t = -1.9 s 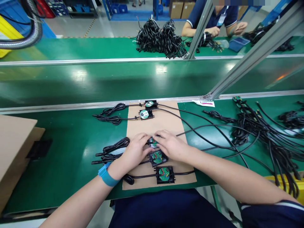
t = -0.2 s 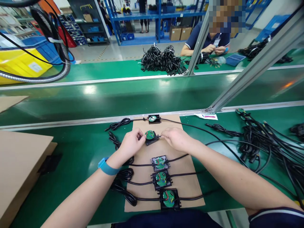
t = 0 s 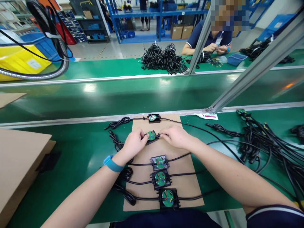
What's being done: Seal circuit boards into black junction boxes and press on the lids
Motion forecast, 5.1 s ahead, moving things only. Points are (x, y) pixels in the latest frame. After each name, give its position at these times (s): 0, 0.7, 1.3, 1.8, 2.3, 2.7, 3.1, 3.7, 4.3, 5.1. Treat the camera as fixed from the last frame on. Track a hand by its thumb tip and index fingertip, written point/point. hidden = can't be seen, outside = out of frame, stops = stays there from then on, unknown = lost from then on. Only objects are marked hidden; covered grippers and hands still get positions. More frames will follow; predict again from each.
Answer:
black junction box with circuit board and cables: (152, 136) (151, 138) (151, 139) (152, 139) (150, 140) (150, 140) (150, 140) (150, 140) (150, 140) (151, 142)
left hand: (148, 135)/(144, 138) (148, 138)/(145, 137) (147, 138)/(146, 137) (148, 138)/(147, 137) (148, 138)/(147, 136) (142, 143)/(141, 143) (142, 141)/(144, 142) (143, 140)/(143, 144) (143, 141)/(142, 143) (151, 148)/(153, 140)
right hand: (162, 135)/(160, 137) (160, 135)/(161, 139) (159, 136)/(159, 139) (162, 140)/(160, 141) (150, 144)/(150, 139) (151, 146)/(152, 143) (152, 146)/(154, 144) (152, 145)/(150, 138) (153, 145)/(148, 140) (155, 147)/(155, 146)

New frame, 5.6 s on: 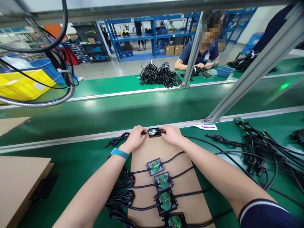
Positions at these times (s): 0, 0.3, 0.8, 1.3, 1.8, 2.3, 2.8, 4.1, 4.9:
black junction box with circuit board and cables: (154, 132) (153, 141) (155, 141) (154, 141) (154, 142) (155, 141) (153, 142) stops
left hand: (144, 135)/(146, 131) (145, 141)/(145, 141) (152, 139)/(146, 143) (152, 140)/(147, 140) (152, 141)/(148, 139) (151, 142)/(148, 139) (152, 142)/(149, 139) (147, 144)/(147, 147) (147, 147)/(147, 148)
right hand: (164, 133)/(158, 130) (162, 140)/(160, 140) (162, 143)/(164, 147) (161, 144)/(163, 147) (161, 138)/(162, 142) (163, 138)/(164, 141) (158, 143)/(154, 142) (158, 149)/(155, 140) (157, 148)/(153, 146)

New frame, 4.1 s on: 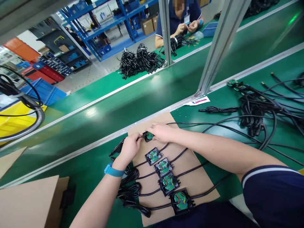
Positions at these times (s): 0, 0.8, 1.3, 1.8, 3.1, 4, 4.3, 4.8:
black junction box with circuit board and cables: (163, 167) (163, 167) (163, 167) (163, 167) (169, 157) (119, 116) (108, 122) (108, 122)
black junction box with circuit board and cables: (153, 156) (153, 156) (153, 156) (153, 156) (164, 157) (115, 115) (105, 122) (105, 122)
black junction box with circuit board and cables: (149, 136) (150, 134) (154, 129) (155, 137) (161, 154) (112, 114) (100, 123) (100, 123)
left hand: (141, 138)/(141, 141) (142, 141)/(144, 141) (148, 141)/(148, 132) (148, 156)/(147, 145) (146, 174)/(147, 177) (110, 121)/(103, 121) (133, 166)/(133, 156) (168, 213)/(160, 183)
right hand: (153, 140)/(148, 132) (151, 139)/(148, 138) (153, 138)/(151, 135) (153, 152)/(150, 150) (199, 149)/(208, 148) (149, 96)/(154, 94) (177, 187)/(170, 177) (185, 189)/(175, 173)

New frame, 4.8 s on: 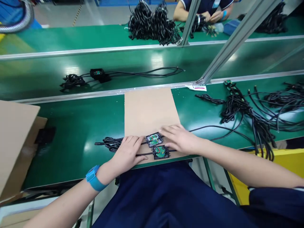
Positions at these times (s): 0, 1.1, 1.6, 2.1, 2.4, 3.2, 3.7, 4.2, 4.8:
black junction box with circuit board and cables: (161, 152) (161, 156) (123, 101) (93, 89) (79, 89) hidden hidden hidden hidden
black junction box with circuit board and cables: (154, 139) (156, 154) (118, 100) (93, 89) (74, 88) hidden hidden hidden hidden
left hand: (147, 158)/(146, 137) (139, 158)/(136, 157) (89, 102)/(95, 105) (80, 95)/(81, 91) outside outside outside outside outside
right hand: (165, 145)/(160, 134) (181, 153)/(177, 153) unknown

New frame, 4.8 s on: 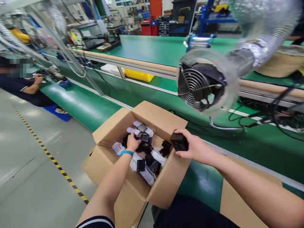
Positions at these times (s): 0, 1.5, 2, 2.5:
bunch of black plastic cases: (180, 142) (209, 165) stops
left hand: (140, 141)/(137, 136) (184, 172)/(183, 167) (145, 150)/(140, 143) (144, 151)/(144, 142)
right hand: (179, 152)/(175, 135) (198, 143)/(196, 137) (146, 144)/(141, 141) (146, 142)/(141, 139)

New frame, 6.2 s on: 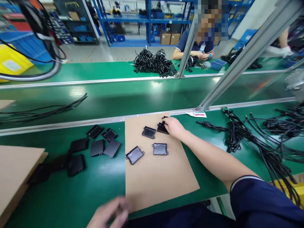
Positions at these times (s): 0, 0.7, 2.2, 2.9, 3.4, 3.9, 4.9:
empty black plastic case: (135, 155) (164, 157) (167, 149) stops
empty black plastic case: (163, 128) (149, 127) stops
empty black plastic case: (166, 120) (148, 118) stops
bundle of green circuit boards with black cables: (236, 127) (236, 127) (208, 132) (215, 138) (242, 147) (240, 151) (161, 173)
left hand: (128, 196)/(132, 178) (163, 165)/(165, 159) (248, 134)/(239, 141) (267, 139)/(258, 150) unknown
right hand: (166, 124)/(162, 122) (171, 126)/(174, 121) (252, 150)/(248, 149) (272, 177)/(270, 172) unknown

